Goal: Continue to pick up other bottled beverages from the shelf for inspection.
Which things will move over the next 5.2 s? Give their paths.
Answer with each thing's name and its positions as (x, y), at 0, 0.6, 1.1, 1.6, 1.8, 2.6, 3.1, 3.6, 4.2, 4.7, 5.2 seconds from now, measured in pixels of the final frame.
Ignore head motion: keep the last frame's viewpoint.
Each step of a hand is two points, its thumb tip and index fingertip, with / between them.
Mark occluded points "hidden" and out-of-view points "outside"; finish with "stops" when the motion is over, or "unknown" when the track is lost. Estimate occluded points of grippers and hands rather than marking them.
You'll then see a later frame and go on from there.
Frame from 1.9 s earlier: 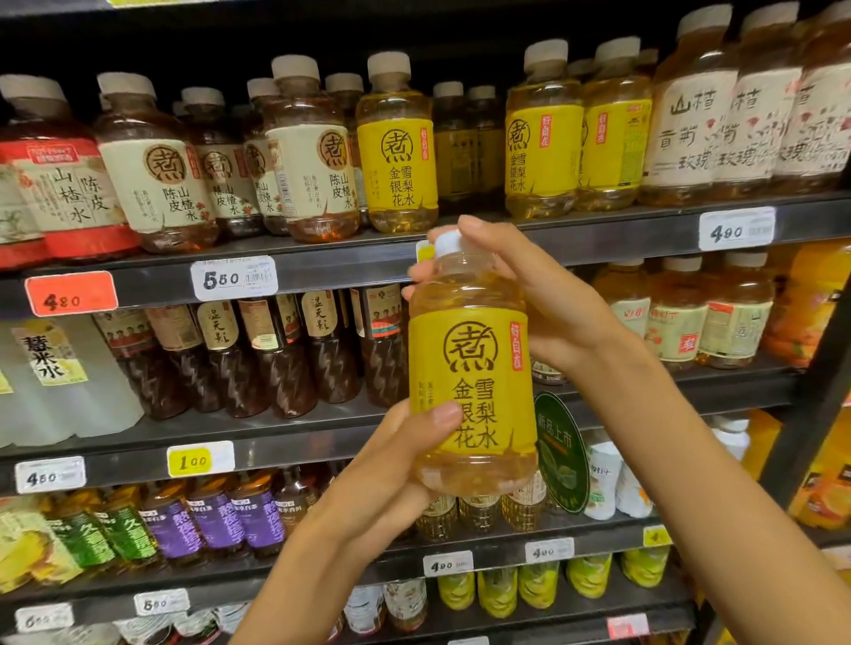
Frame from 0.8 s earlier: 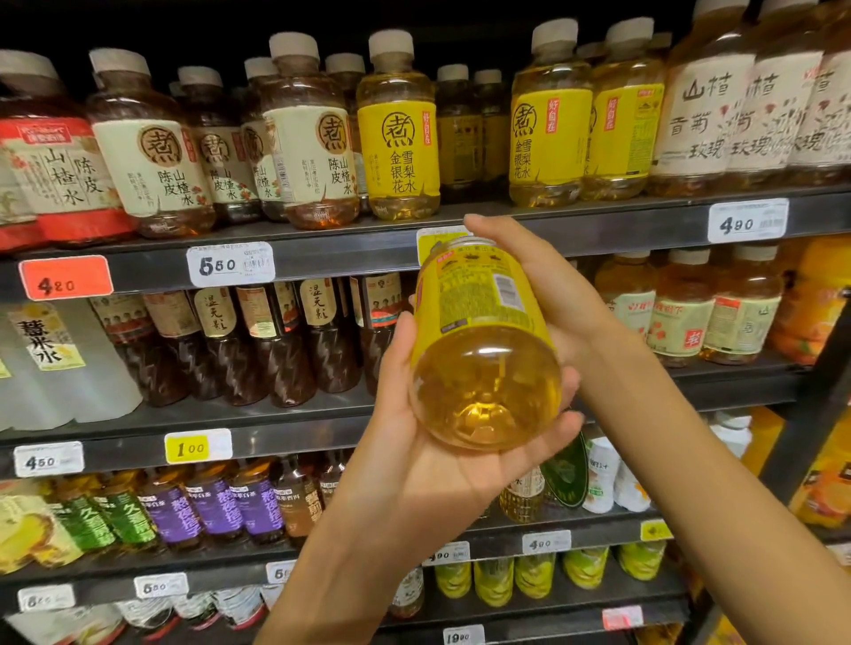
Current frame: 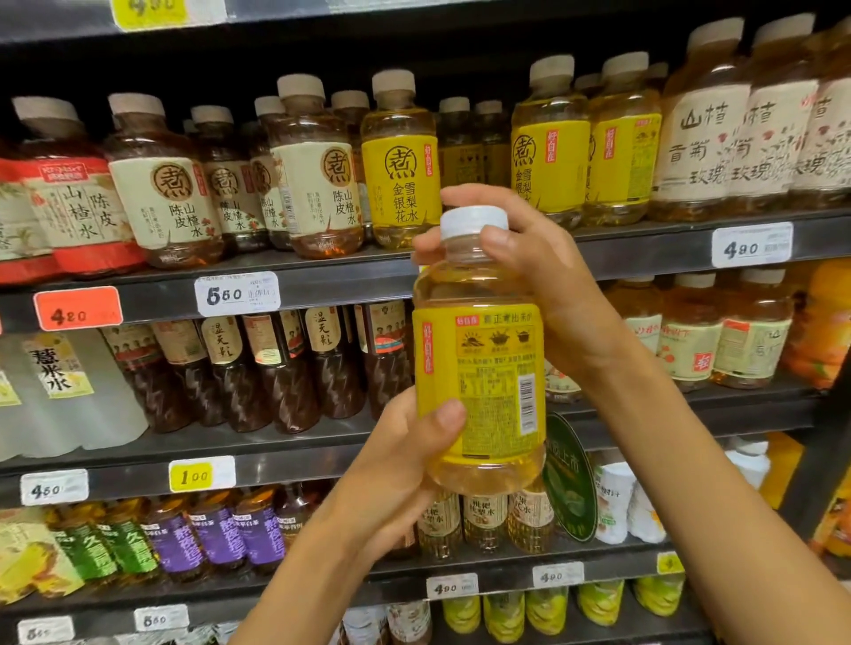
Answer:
yellow-label pear drink bottle with white cap: (479, 359) (495, 190) (487, 159) (483, 159) stops
yellow-label pear drink bottle with white cap: (551, 150) (551, 150) (551, 150) (551, 150) (551, 150) (577, 130) (723, 111) (825, 231) (760, 279) (773, 293) (814, 281)
left hand: (480, 419)/(503, 369) (528, 262)/(458, 184) (505, 203)/(451, 156) (505, 219)/(438, 166) (490, 223)/(443, 172) (554, 204)/(523, 169) (637, 212)/(547, 166) (756, 326)/(720, 295) (745, 345)/(679, 321) (755, 360)/(666, 326) (759, 315)/(735, 317)
right hand: (463, 236)/(439, 203) (476, 127)/(480, 95) (486, 104)/(509, 52) (484, 118)/(507, 89) (466, 141)/(491, 95) (535, 112)/(578, 125) (608, 128)/(625, 70) (782, 126)/(633, 160) (679, 175)/(614, 222) (668, 179)/(636, 211) (690, 182)/(611, 202)

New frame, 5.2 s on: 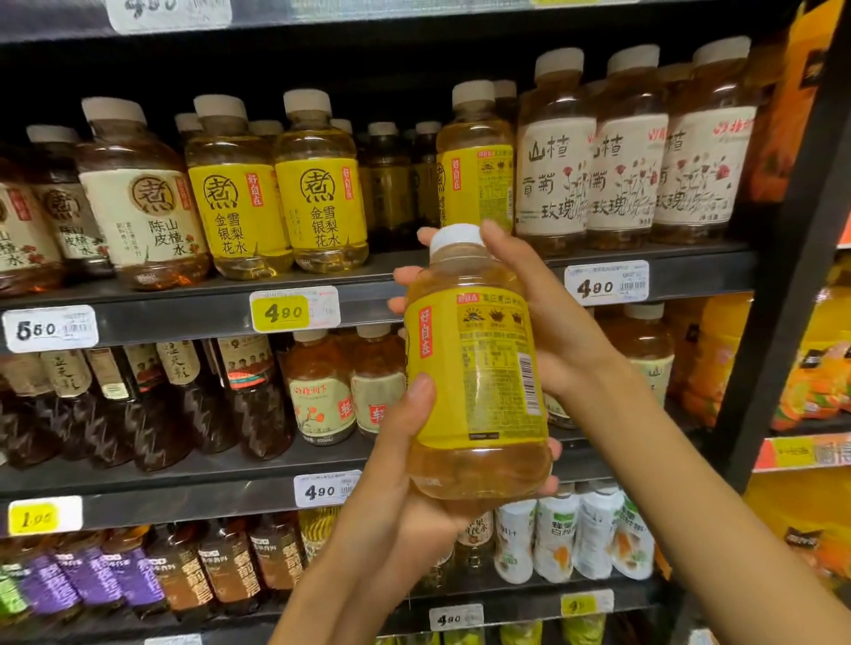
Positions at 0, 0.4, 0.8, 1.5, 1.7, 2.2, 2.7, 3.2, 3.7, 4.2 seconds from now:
yellow-label pear drink bottle with white cap: (472, 366) (461, 379) (446, 360) (474, 334) (470, 340) (450, 354) (455, 359) (453, 373) (452, 352) (467, 338)
left hand: (452, 395)/(520, 376) (470, 416)/(485, 385) (392, 281)/(526, 344) (446, 378)/(484, 343) (525, 468)/(475, 354) (490, 410)/(414, 300) (495, 419)/(427, 314) (486, 472)/(473, 378) (495, 460)/(492, 390) (492, 457)/(463, 367)
right hand: (470, 226)/(410, 243) (422, 257)/(405, 270) (432, 248)/(415, 271) (461, 208)/(435, 203) (450, 233)/(430, 179) (434, 393)/(403, 279) (431, 385)/(406, 298) (438, 247)/(409, 276) (457, 221)/(421, 244) (451, 206)/(441, 213)

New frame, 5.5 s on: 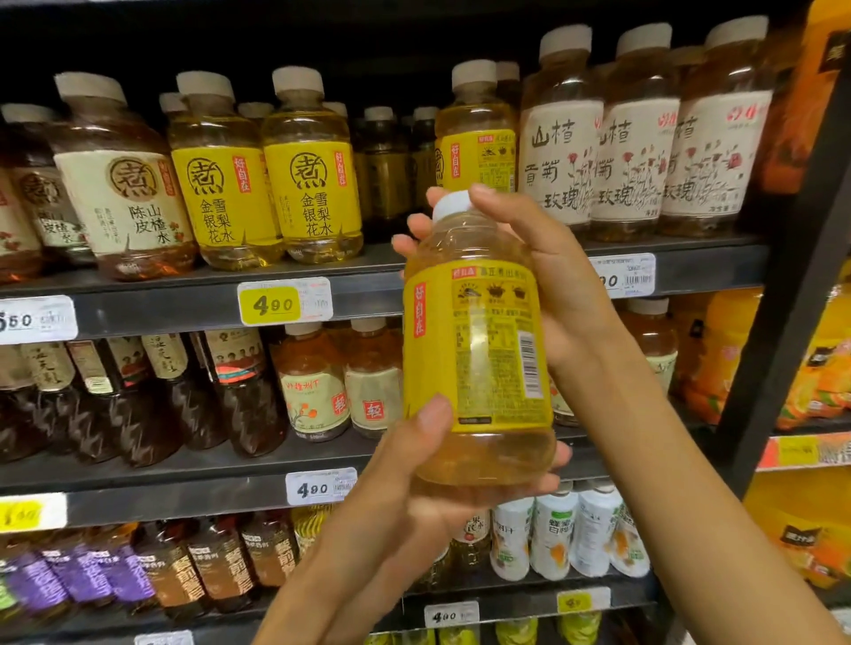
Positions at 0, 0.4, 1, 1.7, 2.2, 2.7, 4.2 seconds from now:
yellow-label pear drink bottle with white cap: (475, 343) (454, 340) (463, 331) (452, 320) (445, 360) (451, 330) (442, 305)
left hand: (467, 397)/(524, 380) (379, 334)/(531, 335) (424, 387)/(513, 362) (497, 425)/(442, 331) unknown
right hand: (464, 200)/(420, 207) (436, 220)/(421, 240) (444, 206)/(420, 210) (451, 243)/(460, 164) (413, 420)/(408, 288) (420, 347)/(427, 239) (456, 165)/(397, 198)

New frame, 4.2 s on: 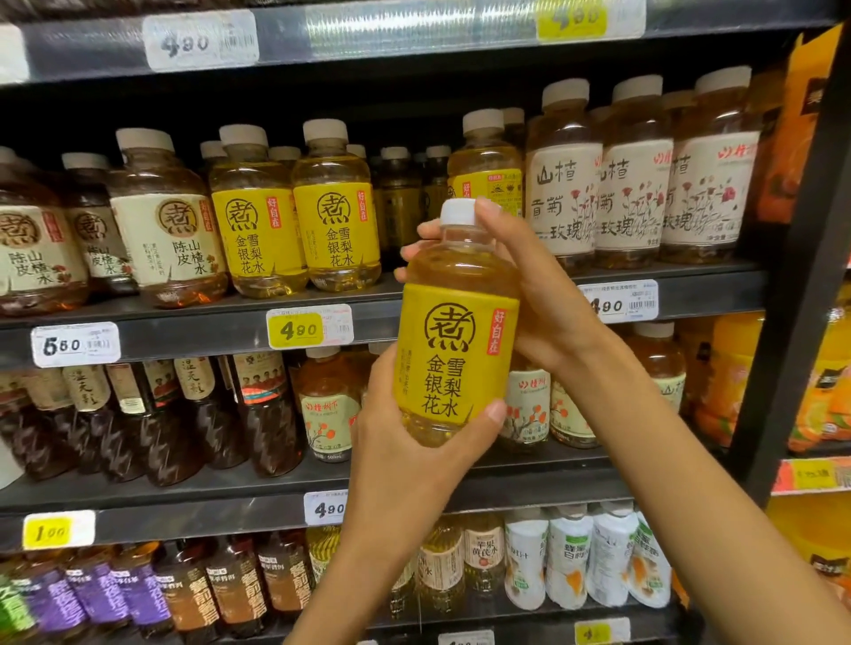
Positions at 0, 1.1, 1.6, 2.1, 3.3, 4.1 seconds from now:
yellow-label pear drink bottle with white cap: (457, 330) (483, 342) (471, 339) (471, 346) (476, 376) (461, 372)
left hand: (509, 414)/(444, 334) (515, 443)/(472, 348) (520, 436)/(465, 350) (507, 434)/(481, 368) (496, 490)/(474, 386) (499, 448)/(479, 384)
right hand: (470, 206)/(416, 234) (477, 215)/(437, 244) (474, 202)/(434, 249) (467, 220)/(429, 246) (474, 281)/(434, 251) (459, 248)/(434, 272)

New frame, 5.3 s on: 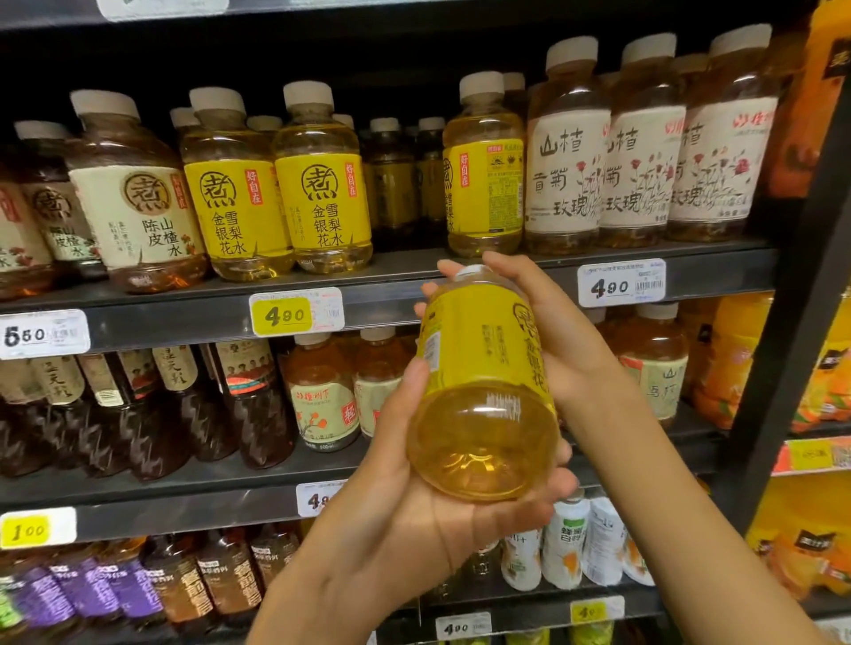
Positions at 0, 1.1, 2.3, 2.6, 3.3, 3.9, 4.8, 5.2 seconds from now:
yellow-label pear drink bottle with white cap: (480, 379) (485, 349) (467, 364) (485, 368) (474, 353) (486, 380) (490, 371) (473, 354)
left hand: (463, 353)/(543, 394) (545, 483)/(488, 373) (501, 431)/(442, 344) (527, 504)/(497, 406) (513, 432)/(494, 377) (484, 438)/(498, 393) (475, 431)/(486, 392) (423, 372)/(528, 377)
right hand: (472, 259)/(430, 272) (468, 207)/(453, 181) (443, 384)/(432, 292) (485, 274)/(439, 246) (478, 212)/(438, 241) (457, 227)/(445, 253) (475, 214)/(464, 239) (486, 204)/(431, 233)

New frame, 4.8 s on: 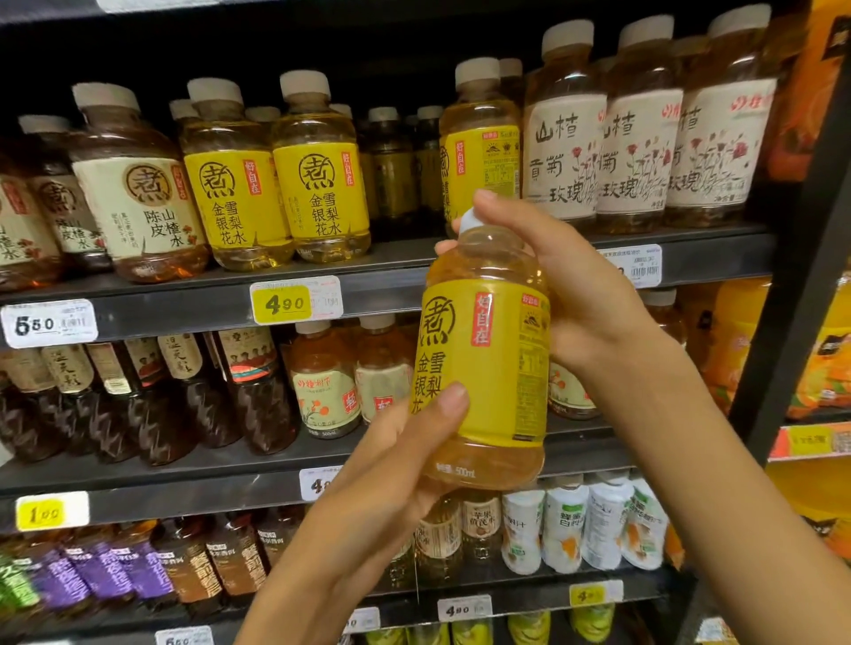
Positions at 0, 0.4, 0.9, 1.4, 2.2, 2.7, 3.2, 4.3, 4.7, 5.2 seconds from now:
yellow-label pear drink bottle with white cap: (483, 354) (465, 337) (477, 346) (486, 338) (470, 343) (475, 343) (473, 351) (472, 351) (461, 353) (461, 295)
left hand: (464, 408)/(481, 376) (413, 351)/(519, 359) unknown
right hand: (467, 200)/(457, 224) (478, 189)/(425, 219) (452, 221)/(422, 254) (475, 199)/(439, 231) (483, 214)/(449, 181) (442, 344)/(436, 257) (438, 364)/(442, 272) (461, 238)/(431, 263) (443, 239)/(421, 272) (447, 166)/(417, 204)

